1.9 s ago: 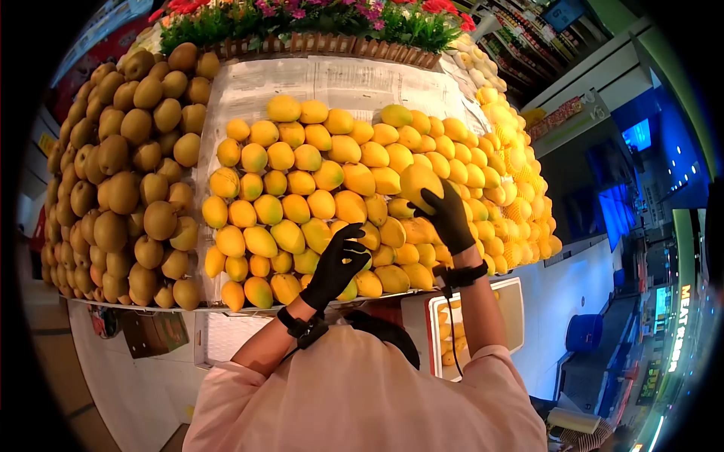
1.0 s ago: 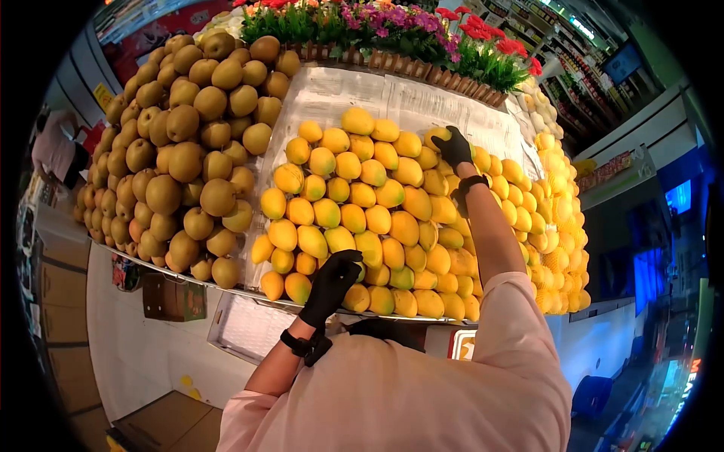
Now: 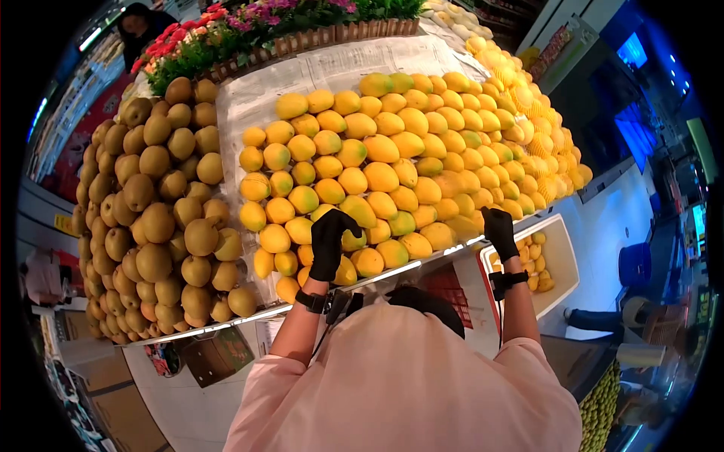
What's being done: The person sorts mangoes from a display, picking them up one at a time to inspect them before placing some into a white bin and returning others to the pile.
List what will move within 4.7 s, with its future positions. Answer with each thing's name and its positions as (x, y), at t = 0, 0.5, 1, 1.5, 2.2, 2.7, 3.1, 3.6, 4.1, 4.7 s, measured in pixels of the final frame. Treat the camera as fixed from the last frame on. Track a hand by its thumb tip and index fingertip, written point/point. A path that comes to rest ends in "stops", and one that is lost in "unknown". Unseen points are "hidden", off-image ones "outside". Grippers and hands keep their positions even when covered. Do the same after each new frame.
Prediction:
orange-yellow mango: hidden hidden hidden (495, 270) (495, 270) (495, 270) (493, 269) (497, 268) (535, 252) (526, 208)
left hand: (337, 217)/(348, 228) (367, 225)/(358, 241) (366, 222)/(361, 242) (407, 215)/(405, 236) (477, 241)/(481, 257) (455, 268)/(463, 281) (456, 280)/(464, 292) (467, 270)/(471, 283) (464, 258)/(466, 268) (449, 227)/(452, 229)
right hand: (482, 207)/(485, 223) (512, 273)/(513, 283) (508, 288)/(505, 289) (514, 289)/(513, 292) (505, 297)/(506, 300) (490, 269)/(500, 268) (486, 276)/(492, 265) (491, 277)/(498, 266) (527, 260)/(530, 248) (510, 225)/(519, 192)

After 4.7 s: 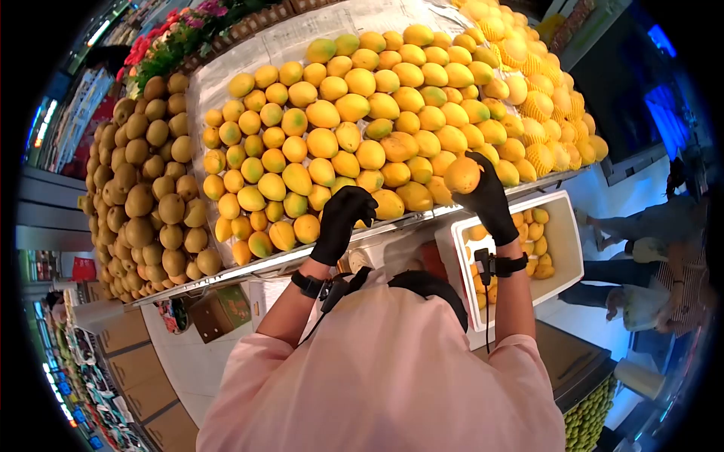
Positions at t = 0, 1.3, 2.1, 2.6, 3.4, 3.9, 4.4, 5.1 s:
orange-yellow mango: (462, 175) (316, 170) (237, 145) (195, 122) (197, 132) stops
left hand: (360, 197)/(367, 199) (294, 174)/(312, 167) (240, 217)/(256, 214) (225, 244)/(238, 237) (217, 245)/(227, 239) (223, 216)/(230, 227) (244, 192)/(251, 199) (254, 188)/(261, 196)
right hand: (451, 197)/(468, 156) (322, 148)/(325, 153) (237, 138)/(241, 144) (183, 121)/(195, 117) (189, 123)/(201, 118) (269, 113)/(271, 120) (420, 190)/(418, 188) (457, 227)/(454, 233)

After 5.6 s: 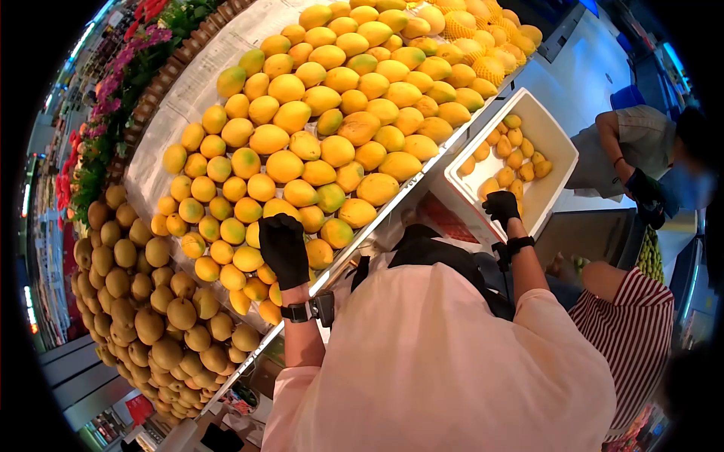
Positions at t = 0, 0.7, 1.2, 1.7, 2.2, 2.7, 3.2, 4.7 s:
green-tinged yellow mango: (511, 121) (511, 121) (511, 121) (514, 121) (515, 121) (534, 122) (517, 94) (259, 194)
left hand: (259, 223)/(274, 226) (296, 173)/(311, 176) (333, 162)/(342, 171) (339, 154)/(357, 158) (320, 142)/(337, 144) (245, 121)/(261, 124) (229, 157)/(247, 159) (291, 201)/(279, 182)
right hand: (485, 199)/(486, 202) (498, 173)/(497, 176) (503, 133)/(504, 137) (505, 119)/(508, 128) (508, 122)/(511, 122) (523, 125)/(527, 121) (525, 101)/(511, 98) (296, 188)/(288, 173)

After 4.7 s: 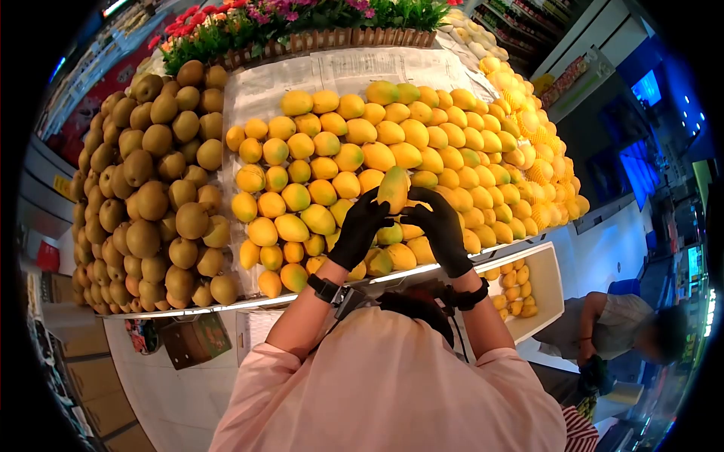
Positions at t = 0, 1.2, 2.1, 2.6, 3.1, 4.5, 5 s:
green-tinged yellow mango: (393, 190) (421, 231) (520, 114) (492, 91) (488, 95) stops
left hand: (395, 213)/(389, 193) (413, 250)/(412, 218) (417, 211)/(416, 205) (418, 215)/(416, 209) (418, 218)/(417, 213) (377, 217)/(375, 215) (362, 222)/(363, 220)
right hand: (418, 207)/(414, 194) (424, 252)/(418, 212) (514, 121)/(520, 114) (487, 96)/(495, 94) (487, 101)/(492, 97) (498, 234)/(495, 237) (488, 256)/(483, 259)

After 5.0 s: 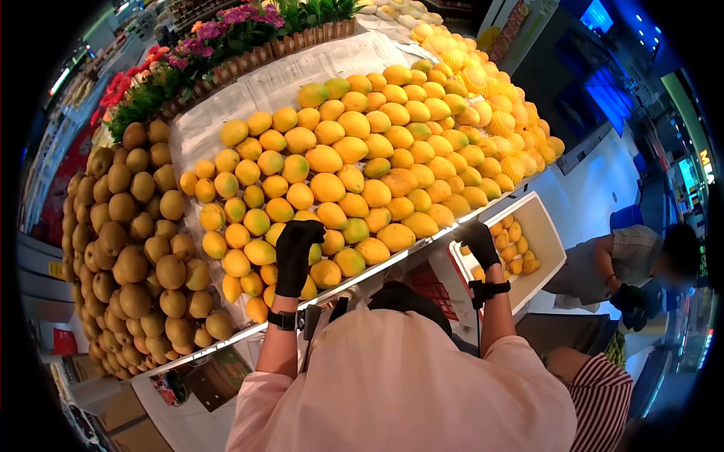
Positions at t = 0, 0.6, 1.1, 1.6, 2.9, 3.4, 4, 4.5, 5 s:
large yellow mango: hidden hidden hidden hidden (491, 302) (497, 296) (512, 241) (498, 201) (453, 189)
left hand: (313, 231)/(315, 228) (314, 240)/(317, 238) (357, 227)/(362, 225) (405, 218)/(409, 212) (419, 226)/(417, 223) (421, 225)/(421, 221) (428, 218)/(428, 217) (443, 211)/(443, 210) (449, 201)/(443, 194)
right hand: (462, 226)/(458, 231) (465, 247)/(465, 250) (485, 266)/(485, 273) (494, 284)/(493, 288) (489, 297)/(490, 299) (494, 292)/(496, 293) (520, 247)/(510, 232) (497, 221)/(497, 183) (457, 212)/(462, 171)

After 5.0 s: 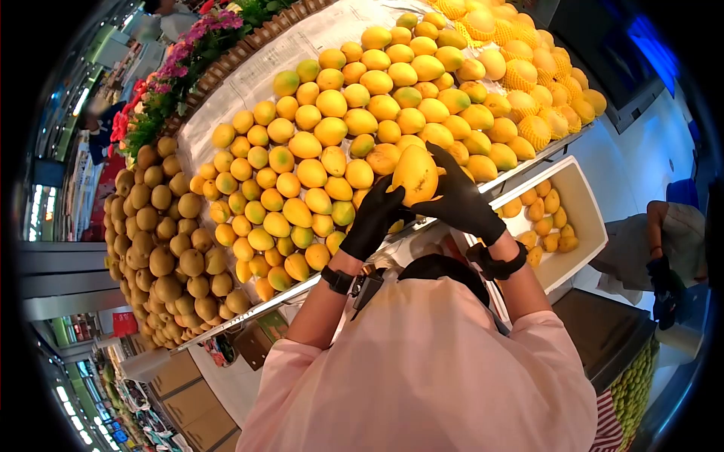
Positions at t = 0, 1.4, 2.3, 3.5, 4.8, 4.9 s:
large yellow mango: (414, 175) (367, 184) (347, 207) (291, 197) (193, 154) (200, 152)
left hand: (407, 190)/(410, 179) (371, 209)/(340, 176) (348, 226)/(339, 195) (285, 228)/(266, 207) (242, 250)/(236, 242) (240, 252)/(234, 244)
right hand: (416, 204)/(428, 149) (367, 211)/(364, 164) (353, 202)/(359, 196) (294, 201)/(300, 181) (190, 159)/(193, 142) (199, 158)/(197, 141)

